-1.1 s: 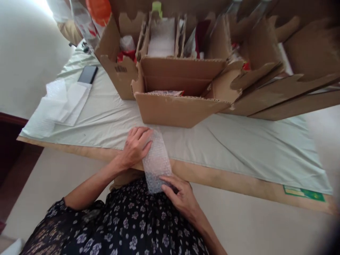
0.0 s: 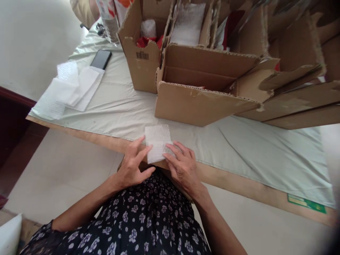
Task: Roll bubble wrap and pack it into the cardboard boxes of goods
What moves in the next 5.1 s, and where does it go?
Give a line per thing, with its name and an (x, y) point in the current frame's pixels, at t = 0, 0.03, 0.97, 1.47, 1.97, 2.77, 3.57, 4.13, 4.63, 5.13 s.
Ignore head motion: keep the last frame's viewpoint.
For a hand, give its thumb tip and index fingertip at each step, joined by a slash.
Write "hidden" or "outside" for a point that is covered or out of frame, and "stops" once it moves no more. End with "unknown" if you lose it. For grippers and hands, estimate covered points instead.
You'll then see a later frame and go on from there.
small bubble wrap sheet: (158, 143) (158, 143) (159, 141) (169, 166) (334, 44) hidden (223, 91) (304, 47) (118, 83) (100, 59)
open cardboard box with flat red snack packets: (202, 89) (202, 89) (202, 89) (202, 89) (202, 89) (202, 89) (206, 97) (262, 60) (101, 107) (96, 77)
left hand: (152, 163)/(153, 146) (152, 165)/(155, 151) (145, 153)/(143, 145) (163, 169)/(168, 169) (172, 104)/(186, 79) (175, 103)/(186, 93) (170, 118)/(164, 96) (177, 128)/(164, 84) (107, 142)/(80, 125) (120, 119)/(93, 100)
right hand: (169, 157)/(162, 156) (169, 158)/(161, 157) (165, 150)/(161, 146) (165, 172)/(165, 152) (329, 72)/outside (215, 94)/(215, 100) (221, 125)/(227, 118) (257, 133)/(288, 116) (138, 106)/(139, 79) (125, 99)/(123, 83)

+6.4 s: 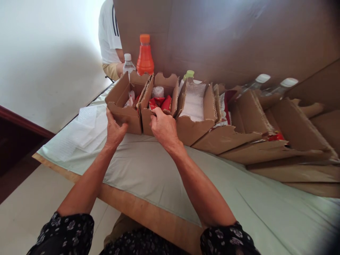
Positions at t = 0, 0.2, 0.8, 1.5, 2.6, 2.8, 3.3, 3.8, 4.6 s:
right hand: (153, 116)/(150, 114) (151, 117)/(148, 111) (182, 204)/(178, 189) (196, 233)/(192, 222) stops

